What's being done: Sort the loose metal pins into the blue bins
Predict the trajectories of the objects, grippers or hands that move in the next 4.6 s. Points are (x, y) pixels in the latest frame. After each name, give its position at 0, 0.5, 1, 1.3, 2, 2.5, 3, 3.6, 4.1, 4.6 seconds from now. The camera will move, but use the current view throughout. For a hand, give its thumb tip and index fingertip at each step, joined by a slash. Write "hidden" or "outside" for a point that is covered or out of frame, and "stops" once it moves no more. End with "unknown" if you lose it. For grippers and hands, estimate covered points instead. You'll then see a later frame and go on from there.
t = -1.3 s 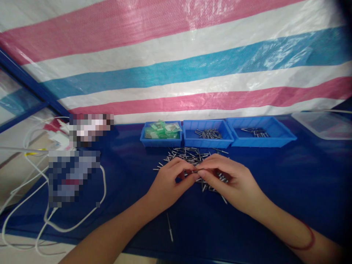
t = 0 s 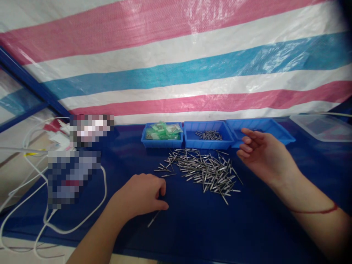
metal pin: (153, 219) (156, 213) (185, 182) (203, 162) (202, 167) (200, 152) hidden hidden hidden hidden
left hand: (165, 207)/(163, 199) (159, 221)/(147, 218) (181, 188)/(180, 192) (207, 164)/(207, 170) (209, 172)/(204, 171) (200, 168)/(195, 160) (176, 180)/(177, 167) (180, 169)/(182, 169) (207, 179)/(206, 176) (198, 167)/(197, 163)
right hand: (249, 133)/(246, 132) (242, 137)/(237, 140) (204, 166)/(201, 167) (208, 163)/(204, 162) (208, 170)/(202, 167) (205, 160)/(201, 167) (254, 125)/(247, 128) (218, 147)/(214, 154) (204, 165)/(198, 162) (205, 163)/(201, 162)

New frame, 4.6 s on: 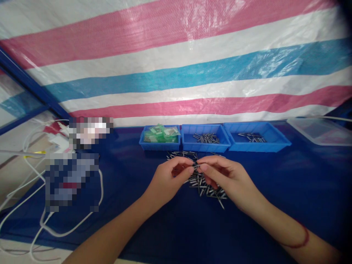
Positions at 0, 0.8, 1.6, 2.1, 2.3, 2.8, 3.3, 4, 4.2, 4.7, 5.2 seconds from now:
metal pin: hidden hidden hidden hidden hidden hidden (194, 171) (197, 167) (201, 165) hidden hidden
left hand: (194, 170)/(194, 166) (190, 166)/(192, 164) (192, 168)/(194, 166) (195, 187)/(197, 179) (195, 184)/(194, 181) (193, 180)/(194, 180) (192, 169)/(195, 163) (192, 168)/(194, 167) (192, 168)/(194, 168) (194, 176)/(196, 170) (196, 185)/(196, 182)
right hand: (201, 167)/(197, 165) (197, 170)/(193, 174) (206, 164)/(203, 161) (233, 140)/(232, 131) (217, 153)/(213, 146) (207, 164)/(200, 158) (196, 178)/(191, 181) (198, 172)/(197, 173) (203, 169)/(202, 170) (241, 133)/(236, 140) (241, 135)/(238, 139)

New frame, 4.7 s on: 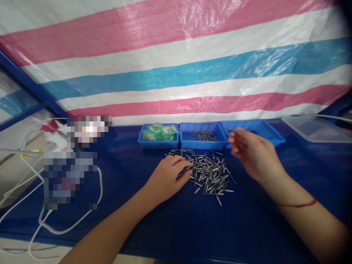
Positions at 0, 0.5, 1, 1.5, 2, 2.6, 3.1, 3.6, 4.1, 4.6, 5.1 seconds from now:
left hand: (191, 173)/(193, 167) (193, 182)/(194, 178) (191, 172)/(189, 173) (192, 171)/(195, 170) (197, 172)/(199, 170) (192, 168)/(189, 164) (200, 184)/(198, 173) (214, 206)/(223, 197) (208, 195)/(206, 188) (193, 171)/(198, 170) (192, 167)/(197, 164)
right hand: (237, 131)/(232, 138) (237, 132)/(234, 136) (203, 160)/(200, 159) (198, 166)/(196, 164) (198, 166)/(197, 166) (198, 165)/(194, 167) (237, 130)/(232, 131) (217, 144)/(214, 144) (209, 150)/(206, 151) (202, 157)/(200, 161) (196, 164)/(193, 160)

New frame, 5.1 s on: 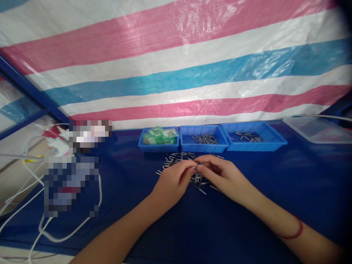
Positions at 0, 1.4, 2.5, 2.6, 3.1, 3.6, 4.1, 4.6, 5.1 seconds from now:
metal pin: (196, 167) (197, 152) hidden hidden hidden hidden hidden hidden hidden
left hand: (193, 171)/(198, 168) (193, 171)/(192, 162) (197, 182)/(196, 183) (196, 181)/(196, 181) (193, 170)/(193, 171) (193, 170)/(192, 170) (196, 174)/(198, 171) (199, 174)/(200, 172) (194, 171)/(193, 171)
right hand: (198, 168)/(194, 164) (204, 160)/(201, 165) (228, 142)/(223, 148) (224, 143)/(220, 151) (197, 172)/(193, 169) (201, 166)/(198, 166) (201, 169)/(201, 169) (199, 170)/(199, 170) (201, 172)/(195, 172)

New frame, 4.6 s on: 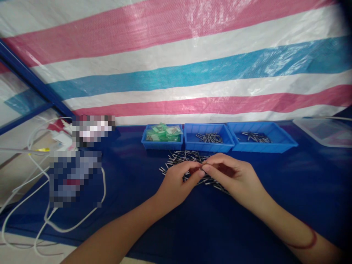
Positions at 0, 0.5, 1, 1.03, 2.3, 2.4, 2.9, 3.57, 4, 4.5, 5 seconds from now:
left hand: (203, 173)/(204, 171) (199, 170)/(197, 169) (201, 178)/(203, 175) (202, 179)/(203, 175) (199, 174)/(197, 174) (197, 171)/(196, 170) (202, 173)/(201, 172) (199, 171)/(196, 165) (201, 182)/(200, 172) (197, 179)/(197, 179) (201, 173)/(198, 173)
right hand: (204, 168)/(204, 169) (206, 170)/(200, 171) (259, 127)/(255, 129) (259, 127)/(255, 129) (212, 159)/(208, 160) (208, 167)/(203, 163) (203, 168)/(202, 169) (207, 166)/(201, 167) (261, 128)/(258, 129) (227, 144)/(222, 148) (202, 173)/(199, 168)

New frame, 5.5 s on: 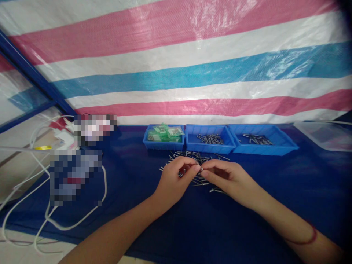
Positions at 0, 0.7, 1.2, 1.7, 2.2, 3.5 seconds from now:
left hand: (197, 168)/(197, 169) (198, 167)/(199, 167) (198, 168)/(198, 169) (203, 188)/(203, 174) (201, 182)/(197, 179) (205, 172)/(204, 177)
right hand: (202, 173)/(197, 175) (207, 167)/(206, 166) (207, 166)/(209, 177) (262, 130)/(256, 133) (212, 163)/(211, 169) (205, 170)/(204, 172)

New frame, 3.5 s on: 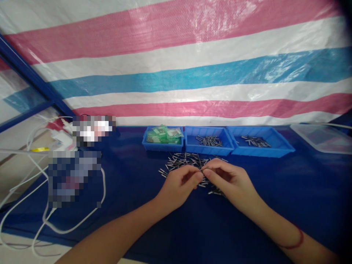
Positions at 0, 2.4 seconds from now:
left hand: (204, 176)/(202, 180) (186, 172)/(191, 167)

